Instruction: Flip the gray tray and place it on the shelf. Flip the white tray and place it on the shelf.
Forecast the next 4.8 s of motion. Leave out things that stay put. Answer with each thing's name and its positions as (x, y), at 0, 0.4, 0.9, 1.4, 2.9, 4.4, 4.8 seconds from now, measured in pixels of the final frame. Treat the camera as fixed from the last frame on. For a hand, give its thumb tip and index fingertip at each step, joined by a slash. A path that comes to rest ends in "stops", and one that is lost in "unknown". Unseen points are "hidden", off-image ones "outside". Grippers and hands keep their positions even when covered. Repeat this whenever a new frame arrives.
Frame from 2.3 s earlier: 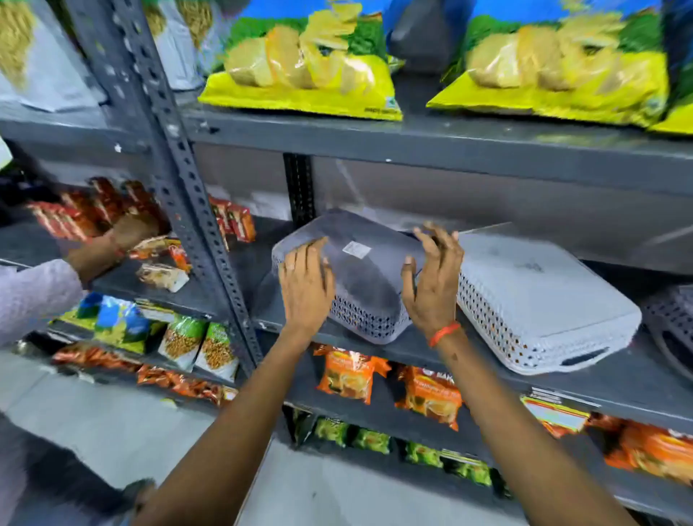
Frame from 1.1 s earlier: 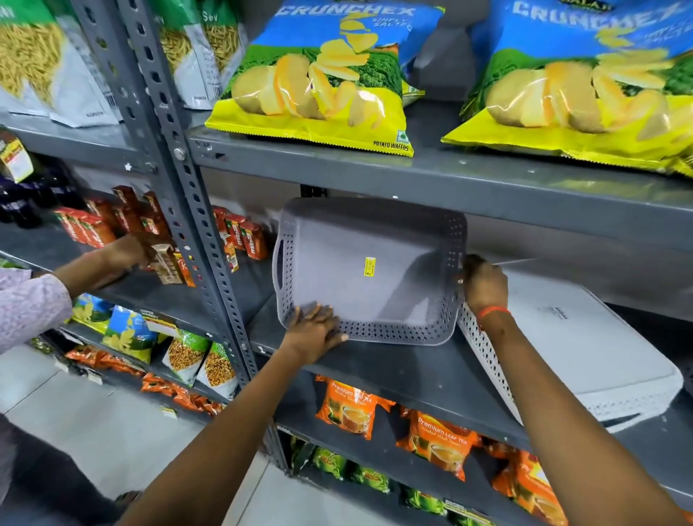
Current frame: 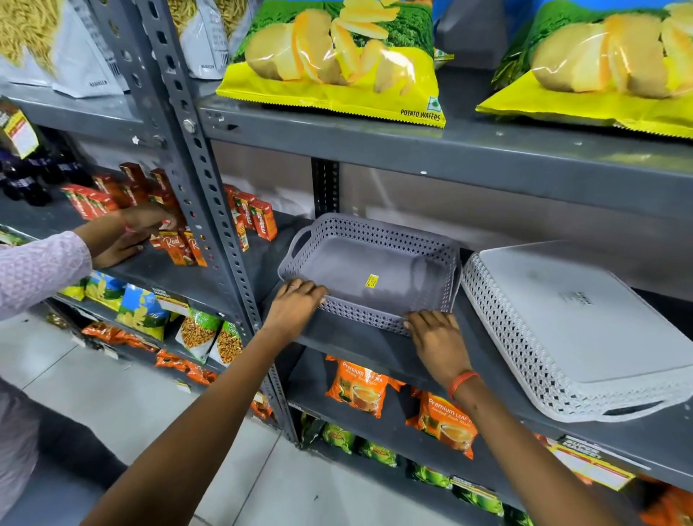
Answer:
gray perforated plastic tray: (371, 271) (367, 278) (359, 278) stops
white perforated plastic tray: (579, 328) (579, 328) (579, 328) (579, 328) (613, 291) (580, 339) (581, 340)
left hand: (310, 301)/(321, 288) (297, 310)/(313, 293) (342, 302)/(344, 279) (543, 335)/(528, 307) (603, 294)/(629, 301) (482, 361)/(486, 354) (499, 369)/(500, 348)
right hand: (411, 328)/(410, 325) (403, 336)/(401, 333) (410, 324)/(419, 309) (651, 363)/(647, 342) (685, 361)/(670, 342) (592, 411)/(574, 391) (598, 406)/(584, 385)

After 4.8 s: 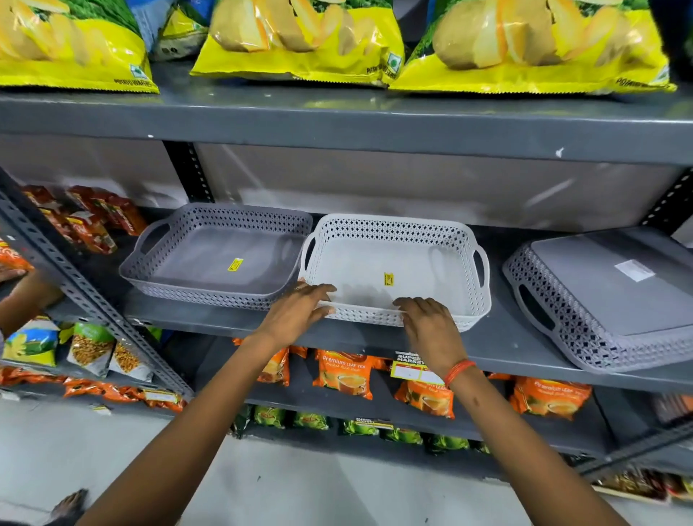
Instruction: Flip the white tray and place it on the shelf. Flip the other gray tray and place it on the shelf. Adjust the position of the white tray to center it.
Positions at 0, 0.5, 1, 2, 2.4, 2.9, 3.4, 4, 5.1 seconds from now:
gray perforated plastic tray: (612, 296) (612, 296) (601, 292) (612, 231) (559, 244) (567, 265) (575, 281) (583, 277) (583, 277)
left hand: (330, 308)/(334, 290) (393, 300)/(392, 288) (547, 323)/(546, 302) (595, 256)/(595, 251) (527, 245)/(535, 249) (545, 310)/(534, 309) (519, 317)/(513, 316) (430, 281)/(426, 255) (305, 246)/(305, 254)
right hand: (413, 321)/(401, 307) (462, 310)/(452, 288) outside (668, 298)/(668, 272) (605, 322)/(600, 311) (617, 321)/(611, 307) (606, 348)/(598, 326) (505, 292)/(516, 280) (489, 266)/(488, 256)

